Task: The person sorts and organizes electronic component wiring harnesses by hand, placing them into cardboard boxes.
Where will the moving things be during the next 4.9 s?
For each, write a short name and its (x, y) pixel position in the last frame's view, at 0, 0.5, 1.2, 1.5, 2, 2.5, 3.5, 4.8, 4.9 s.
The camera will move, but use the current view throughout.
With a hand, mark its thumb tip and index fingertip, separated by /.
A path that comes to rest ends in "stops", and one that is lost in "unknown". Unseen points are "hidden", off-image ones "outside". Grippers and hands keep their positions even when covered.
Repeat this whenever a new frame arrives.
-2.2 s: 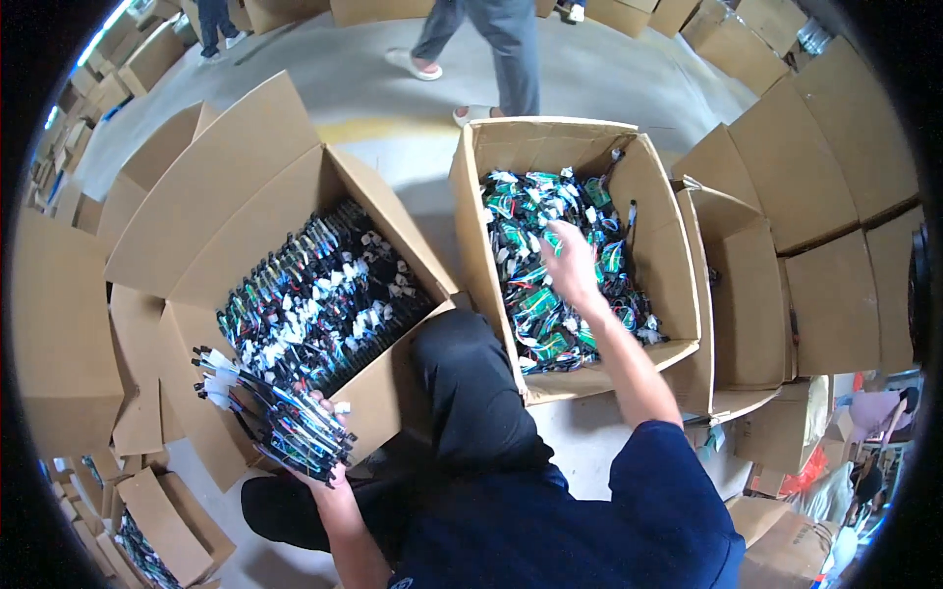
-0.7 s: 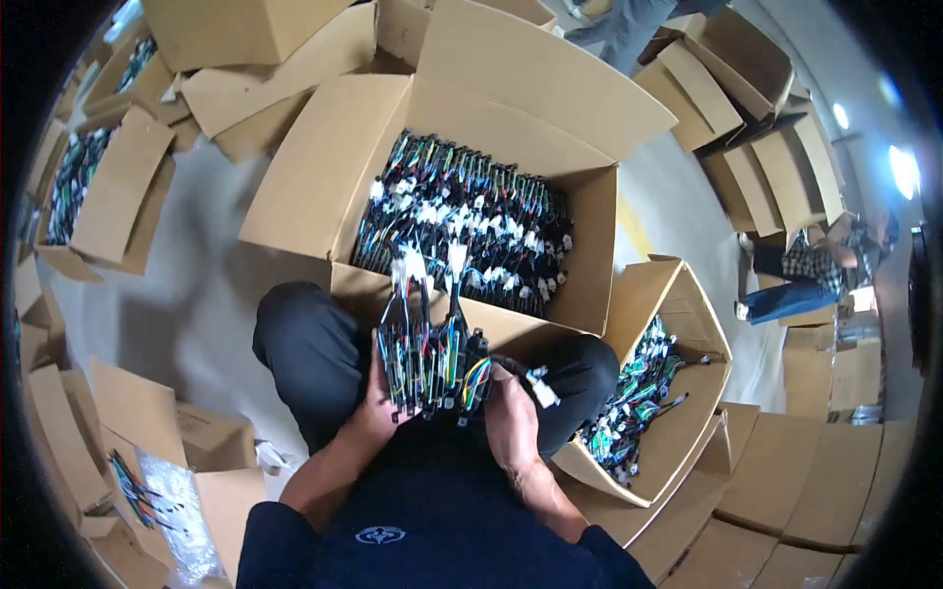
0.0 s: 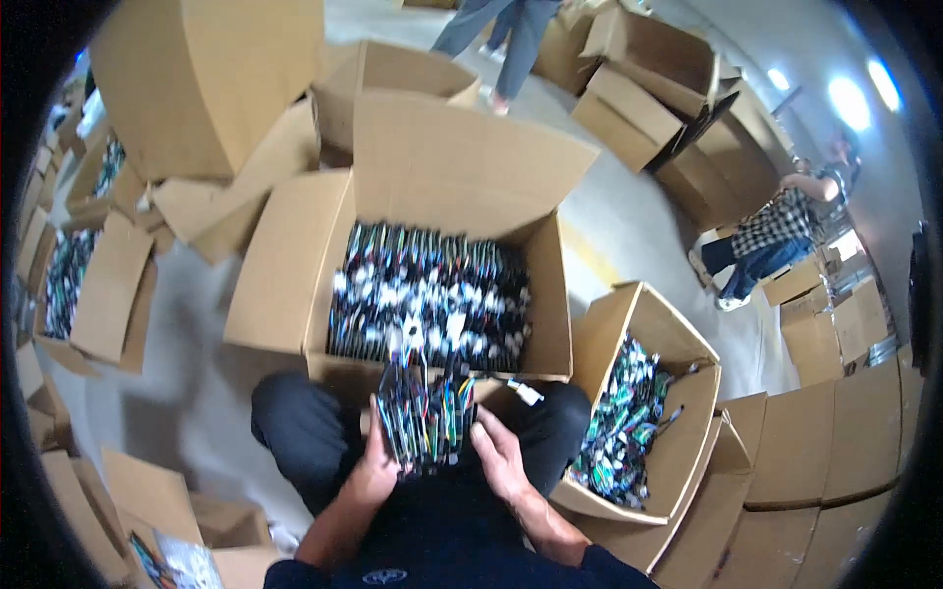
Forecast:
bundle of wired circuit boards: (427, 418) (453, 407) (461, 397) (463, 394) (427, 385) (480, 295) (443, 346) (452, 353) (445, 355)
left hand: (367, 396)/(421, 393) (408, 374)/(444, 381) (420, 369)/(442, 370) (431, 369)/(421, 371) (397, 386)/(400, 392) (468, 308)/(459, 312) (439, 359)/(426, 352) (455, 347)/(471, 341) (451, 348)/(468, 341)
right hand: (468, 430)/(470, 403) (477, 418)/(505, 393) (475, 420)/(498, 393) (478, 417)/(500, 392) (444, 417)/(469, 391) (495, 320)/(502, 302) (444, 355)/(455, 365) (448, 371)/(456, 364) (442, 374)/(451, 367)

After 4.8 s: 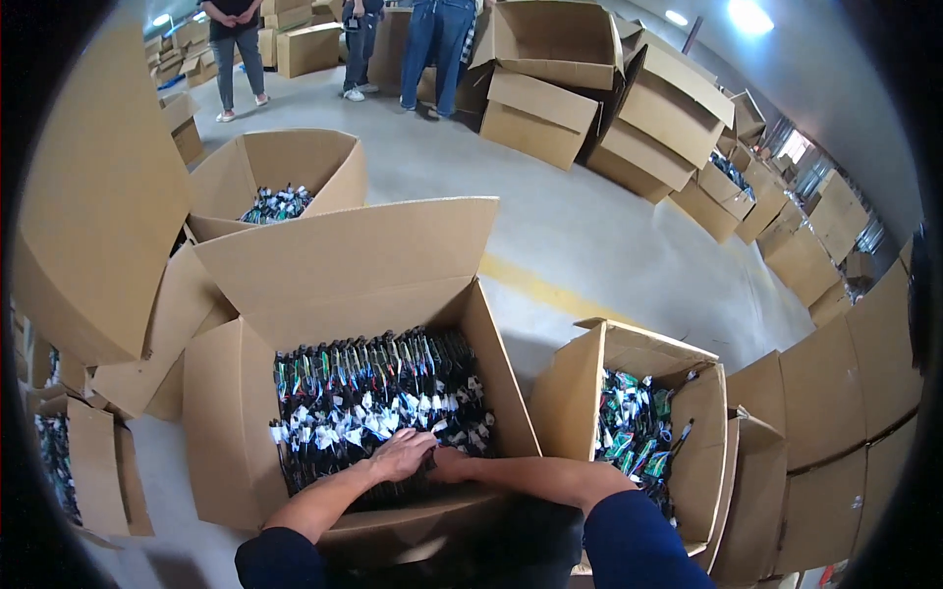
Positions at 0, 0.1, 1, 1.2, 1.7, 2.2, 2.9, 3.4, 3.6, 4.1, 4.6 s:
bundle of wired circuit boards: hidden hidden hidden hidden hidden hidden (698, 463) (704, 489) (703, 498) (697, 512) (595, 531)
left hand: (421, 459)/(436, 446) (418, 461)/(433, 448) (416, 483)/(409, 482) (401, 483)/(394, 478) (413, 484)/(406, 477) (405, 479)/(399, 475) (418, 481)/(408, 474) (411, 480)/(407, 471) (416, 476)/(412, 468) (599, 540)/(615, 527) (553, 555)/(547, 481)
right hand: (425, 480)/(433, 467) (420, 485)/(429, 472) (656, 440)/(659, 444) (625, 422)/(636, 420) (588, 426)/(598, 420) (586, 524)/(606, 488) (741, 444)/(732, 447) (732, 437)/(738, 443) (717, 460)/(732, 450) (789, 422)/(781, 422) (633, 435)/(624, 436)

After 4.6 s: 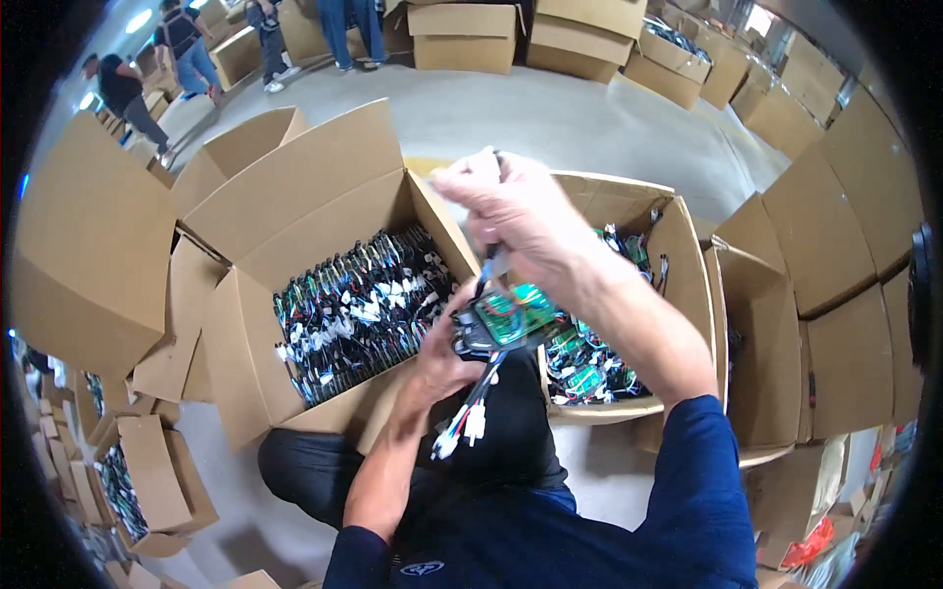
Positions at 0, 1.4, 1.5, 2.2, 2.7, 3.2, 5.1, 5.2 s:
bundle of wired circuit boards: (504, 318) (401, 389) (391, 384) (423, 351) (402, 382) (429, 375) (419, 381) (411, 382)
left hand: (495, 369)/(475, 296) (351, 373)/(402, 350) (343, 370)/(394, 352) (374, 329)/(430, 312) (348, 371)/(404, 334) (374, 356)/(438, 335) (350, 379)/(406, 353) (347, 385)/(403, 358)
right hand: (439, 176)/(450, 189) (481, 354)/(505, 303) (563, 294)/(583, 273) (580, 296)/(586, 265) (418, 413)/(431, 351) (628, 331)/(626, 336) (455, 366)/(455, 334) (446, 374)/(445, 341)

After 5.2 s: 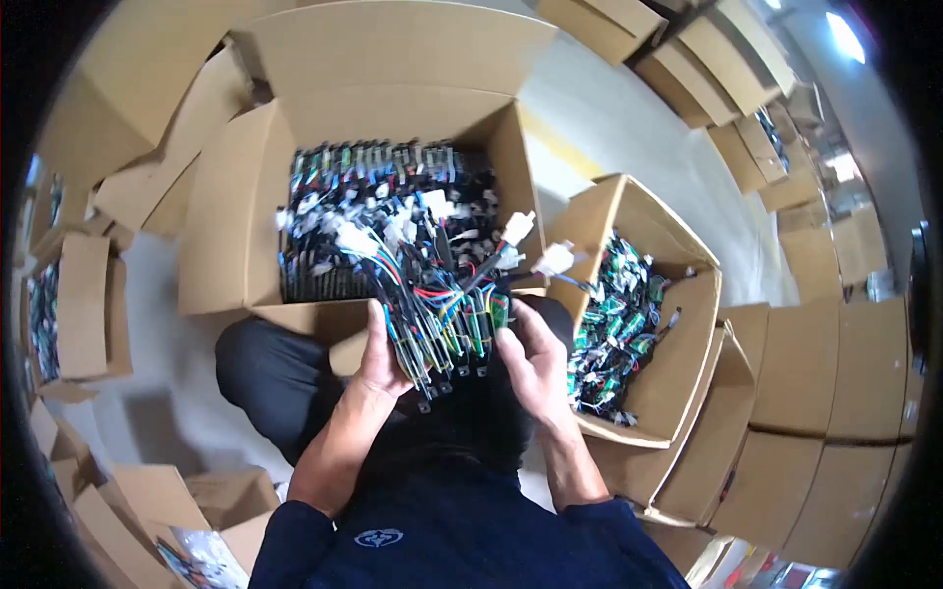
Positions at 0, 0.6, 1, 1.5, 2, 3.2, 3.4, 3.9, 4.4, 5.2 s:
bundle of wired circuit boards: (445, 327) (405, 341) (444, 198) (491, 250) (477, 267) (476, 275) (478, 275) hidden hidden hidden
left hand: (366, 299)/(437, 292) (394, 326)/(349, 307) (419, 202)/(405, 208) (473, 254)/(471, 255) (456, 262)/(454, 264) (476, 263)/(493, 240) (476, 268)/(493, 244) (471, 271)/(480, 251) (449, 286)/(442, 282) (450, 275)/(440, 269)
right hand: (496, 338)/(502, 299) (431, 365)/(440, 337) (472, 220)/(486, 194) (501, 249)/(518, 237) (489, 274)/(499, 271) (486, 291)/(494, 276) (489, 286)/(494, 279) (465, 201)/(476, 192) (663, 326)/(663, 331) (611, 279)/(620, 280)

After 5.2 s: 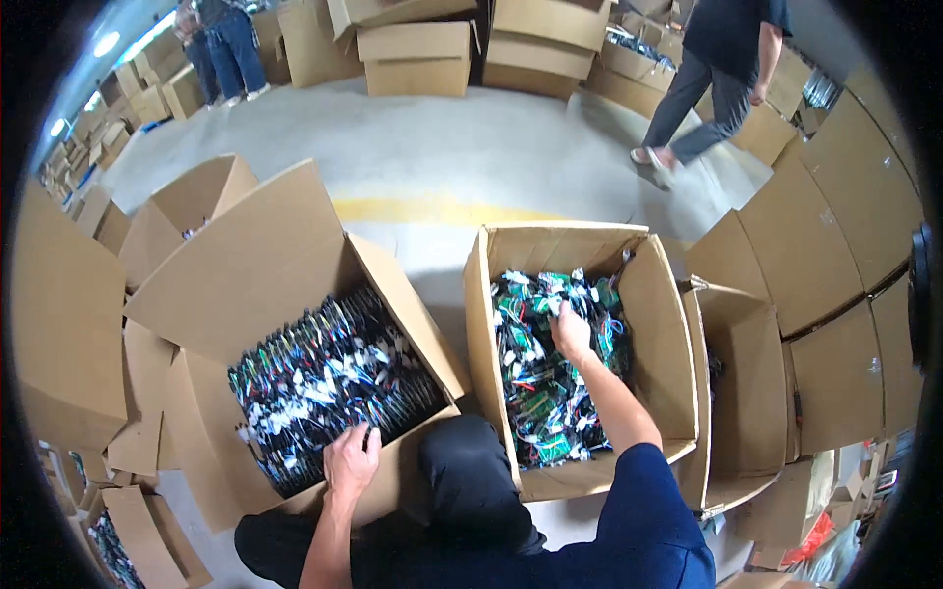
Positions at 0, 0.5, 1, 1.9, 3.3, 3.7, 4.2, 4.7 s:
bundle of wired circuit boards: hidden (608, 371) (647, 360) (378, 430) (326, 481) (372, 475) (398, 454) (355, 468)
left hand: (375, 433)/(367, 430) (369, 434)/(364, 434) (366, 427)/(365, 422) (350, 420)/(382, 410) (281, 484)/(313, 441) (332, 457)/(378, 440) (359, 447)/(407, 398) (288, 490)/(354, 407)
right hand: (552, 320)/(563, 314) (639, 296)/(643, 312) (704, 260)/(695, 275) (428, 512)/(403, 501) (370, 527)/(359, 455) (560, 381)/(552, 371) (538, 394)/(559, 374) (367, 516)/(389, 445)

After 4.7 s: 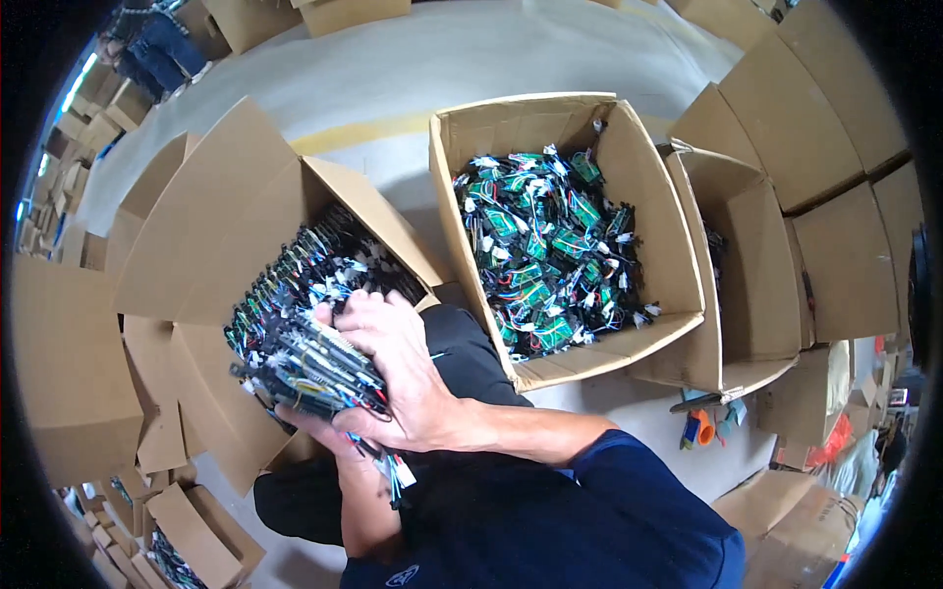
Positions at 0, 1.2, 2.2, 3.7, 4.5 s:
bundle of wired circuit boards: (321, 368) (328, 333) (341, 425) (343, 425) (356, 414)
left hand: (263, 409)/(318, 307) (305, 318)/(346, 273) (295, 423)/(347, 386) (306, 439)/(338, 410) (345, 436)/(340, 433)
right hand: (338, 419)/(345, 332) (567, 318)/(535, 303) (576, 253)/(586, 229) (359, 428)/(350, 393) (372, 409)/(379, 379)

